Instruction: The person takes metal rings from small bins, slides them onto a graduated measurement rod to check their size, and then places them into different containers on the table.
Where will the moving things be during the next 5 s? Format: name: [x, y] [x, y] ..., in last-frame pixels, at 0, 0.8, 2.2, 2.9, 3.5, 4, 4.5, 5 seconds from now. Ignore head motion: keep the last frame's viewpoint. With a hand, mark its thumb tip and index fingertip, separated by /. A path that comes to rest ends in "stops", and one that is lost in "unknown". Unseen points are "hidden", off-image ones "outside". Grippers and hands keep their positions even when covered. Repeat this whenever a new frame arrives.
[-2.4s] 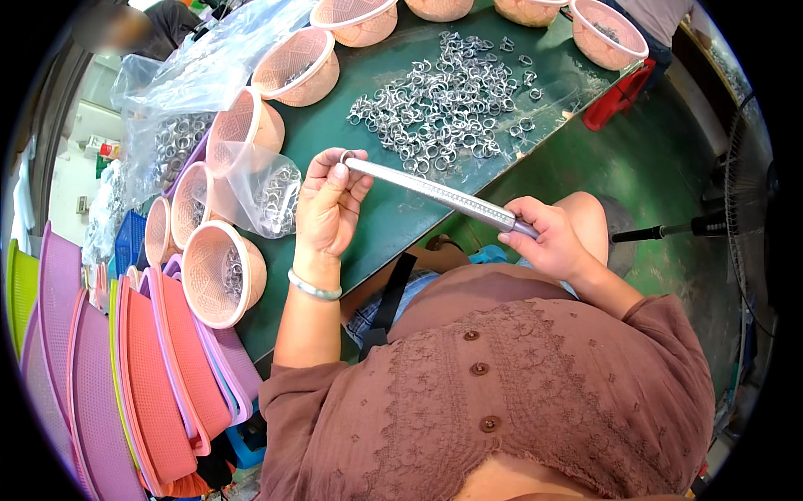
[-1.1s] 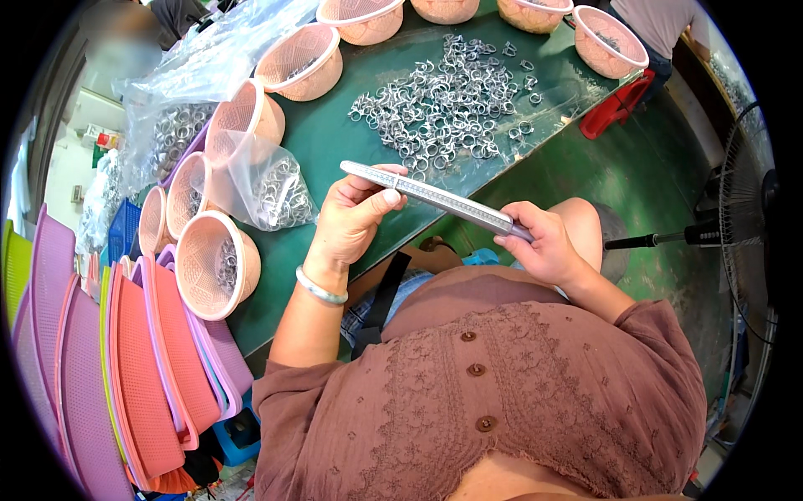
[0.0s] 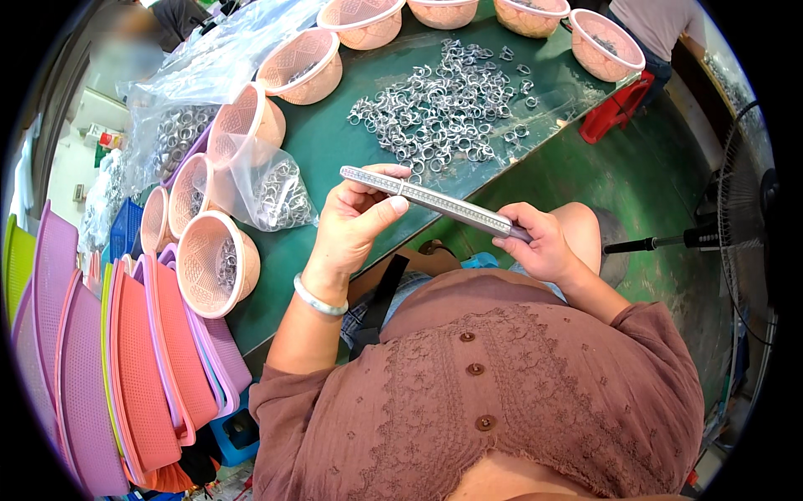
graduated metal ring-sizing rod: [437, 200] [441, 193] [446, 175] [424, 171] [428, 176] [440, 183] [473, 156] [475, 162]
silver metal ring: [400, 187] [394, 173] [338, 139] [370, 147] [377, 152] [314, 120] hidden hidden
left hand: [402, 205]/[401, 170] [392, 180]/[392, 160] [321, 137]/[338, 137] [359, 154]/[370, 131] [374, 160]/[379, 139] [308, 127]/[315, 117] [305, 99]/[296, 79] [376, 147]/[370, 134]
right hand: [498, 241]/[500, 223] [502, 241]/[504, 223] [503, 228]/[504, 212] [482, 219]/[484, 201] [485, 223]/[487, 205] [493, 231]/[495, 213] [515, 218]/[519, 203] [516, 222]/[519, 208]

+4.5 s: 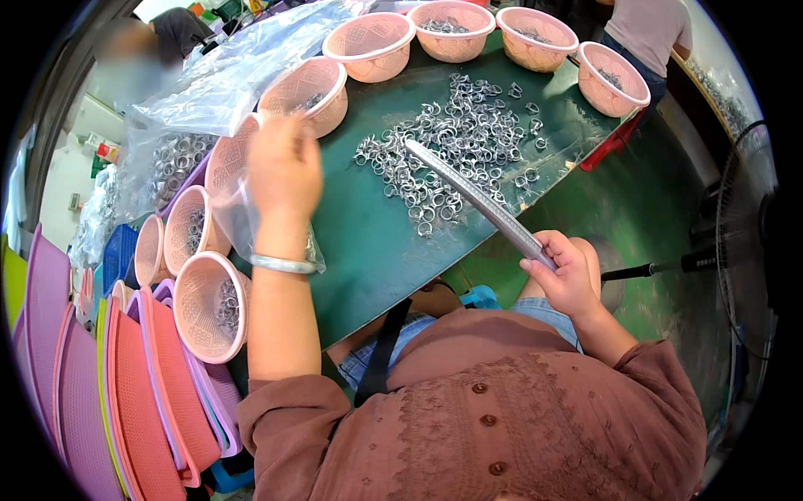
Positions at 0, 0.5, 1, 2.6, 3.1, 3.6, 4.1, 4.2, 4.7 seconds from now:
graduated metal ring-sizing rod: [483, 200] [485, 206] [478, 209] [468, 215] [459, 217] [448, 212] [448, 219] [448, 220] [475, 214]
silver metal ring: hidden hidden hidden [359, 165] [370, 164] [408, 190] [409, 201] [410, 202] hidden
left hand: [312, 136]/[303, 113] [383, 188]/[377, 174] [371, 197]/[366, 183] [356, 165]/[359, 159] [365, 172]/[375, 159] [405, 199]/[411, 176] [408, 213]/[416, 190] [409, 213]/[417, 191] [307, 101]/[308, 97]
right hand: [524, 264]/[528, 248] [524, 267]/[528, 252] [519, 267]/[522, 252] [510, 269]/[512, 255] [504, 270]/[507, 255] [499, 265]/[504, 248] [502, 269]/[508, 252] [503, 269]/[508, 252] [520, 269]/[525, 254]

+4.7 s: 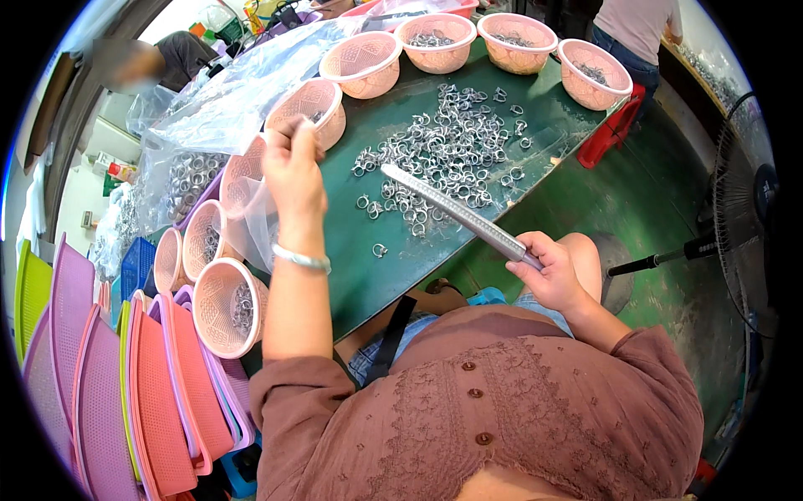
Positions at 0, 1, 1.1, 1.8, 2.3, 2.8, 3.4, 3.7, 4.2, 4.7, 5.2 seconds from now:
graduated metal ring-sizing rod: [464, 214] [463, 214] [454, 215] [449, 218] [448, 225] [440, 230] [449, 217] [453, 219] [438, 248] [435, 255] [435, 258]
silver metal ring: [379, 250] [379, 250] [379, 250] [379, 250] [379, 250] [379, 250] [379, 250] [377, 247] [350, 224] [373, 244] [372, 249]
silver metal ring: hidden [379, 172] [382, 178] [394, 192] [393, 203] hidden hidden hidden hidden hidden hidden
left hand: [305, 122]/[305, 118] [372, 174]/[376, 167] [376, 176]/[382, 169] [398, 205]/[405, 183] [390, 211]/[400, 193] [347, 216]/[352, 204] [245, 209]/[236, 198] [389, 245]/[372, 243] [347, 234]/[350, 210] [370, 253]/[376, 231] [370, 260]/[374, 237]
right hand: [510, 262]/[514, 248] [506, 262]/[510, 248] [504, 263]/[508, 249] [502, 264]/[505, 248] [504, 266]/[505, 250] [500, 274]/[499, 257] [505, 268]/[505, 251] [508, 268]/[508, 251] [498, 284]/[498, 268] stops

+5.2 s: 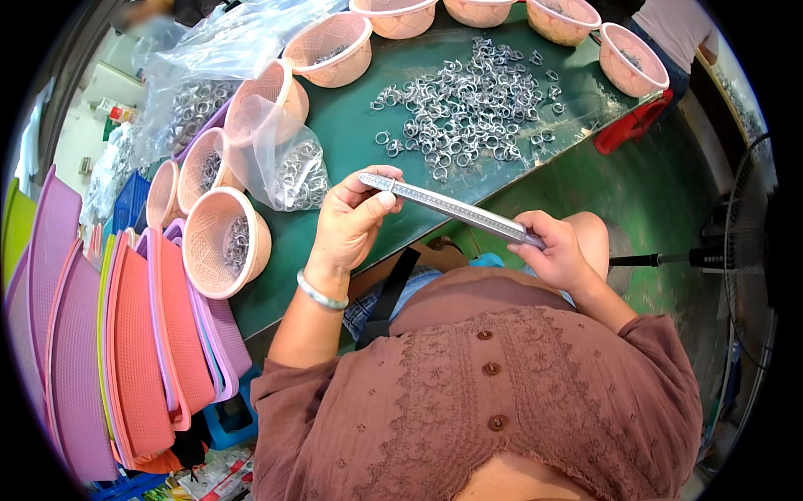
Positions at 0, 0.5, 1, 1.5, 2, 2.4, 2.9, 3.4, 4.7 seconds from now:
graduated metal ring-sizing rod: [453, 207] [438, 225] [480, 163] [486, 168] [471, 182] [464, 187] [464, 190] [460, 196] [487, 158]
silver metal ring: [391, 185] [281, 200] hidden hidden hidden hidden hidden hidden hidden
silver metal ring: [381, 138] [381, 138] [381, 138] [379, 145] [378, 133] [381, 142] [399, 153] [408, 171] hidden
left hand: [387, 196]/[394, 173] [284, 215]/[286, 193] [330, 181]/[339, 156] [374, 149]/[377, 138] [379, 139]/[376, 136] [384, 150]/[380, 130] [397, 163]/[403, 142] [404, 184]/[411, 159] [298, 141]/[294, 124]
right hand: [513, 247]/[516, 230] [511, 259]/[510, 239] [525, 227]/[528, 213] [526, 228]/[529, 215] [517, 237]/[521, 224] [515, 240]/[519, 226] [516, 241]/[520, 224] [517, 242]/[521, 227] [529, 227]/[532, 211]

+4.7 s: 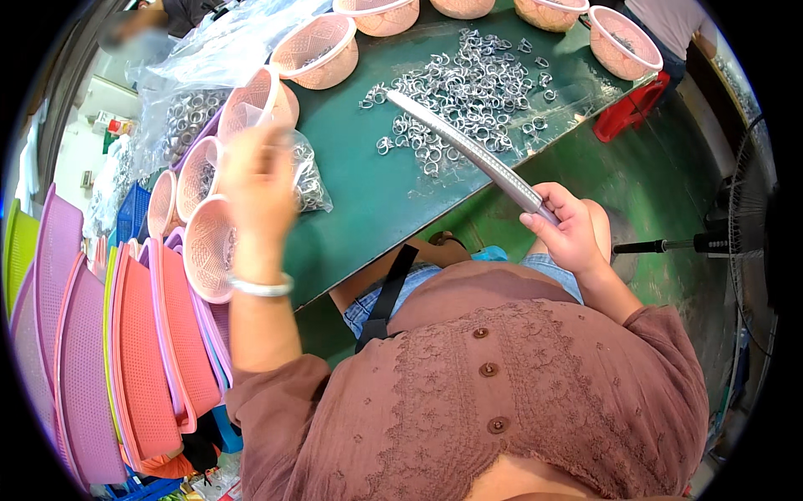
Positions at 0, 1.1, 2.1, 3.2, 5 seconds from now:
graduated metal ring-sizing rod: [477, 150] [475, 165] [449, 184] [435, 178] [438, 201]
silver metal ring: [384, 145] hidden [355, 152] [325, 137] [355, 187]
left hand: [284, 147]/[279, 131] [379, 155]/[375, 152] [365, 159]/[362, 147] [329, 144]/[347, 125] [370, 200]/[380, 172]
right hand: [524, 218]/[526, 202] [520, 223]/[522, 208] [498, 241]/[496, 226] [493, 234]/[494, 215] [489, 242]/[490, 225]

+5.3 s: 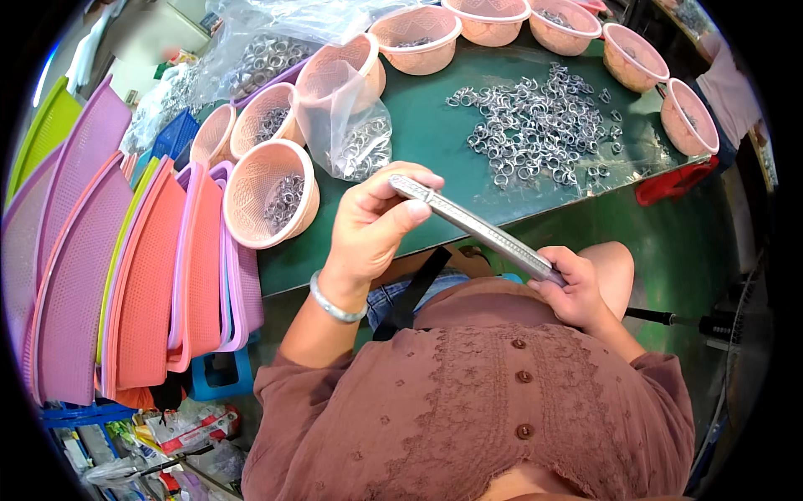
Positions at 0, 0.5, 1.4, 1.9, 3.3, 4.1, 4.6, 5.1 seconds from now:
graduated metal ring-sizing rod: [479, 227] [468, 229] [559, 180] [525, 194] [483, 214] [496, 207] [493, 209] [484, 234]
silver metal ring: [452, 101] [452, 101] [440, 98] [434, 109] [426, 175] [453, 167] [452, 164] [438, 202]
left hand: [426, 209]/[436, 183] [361, 170]/[375, 155] [443, 107]/[442, 87] [425, 105]/[445, 100] [419, 189]/[434, 156] [450, 179]/[458, 149] [449, 174]/[460, 141] [438, 215]/[441, 191]
right hand: [534, 282]/[536, 263] [536, 289]/[538, 269] [576, 255]/[579, 243] [559, 261]/[558, 249] [531, 274]/[536, 257] [536, 269]/[542, 249] [536, 271]/[542, 252] [540, 298]/[537, 278]

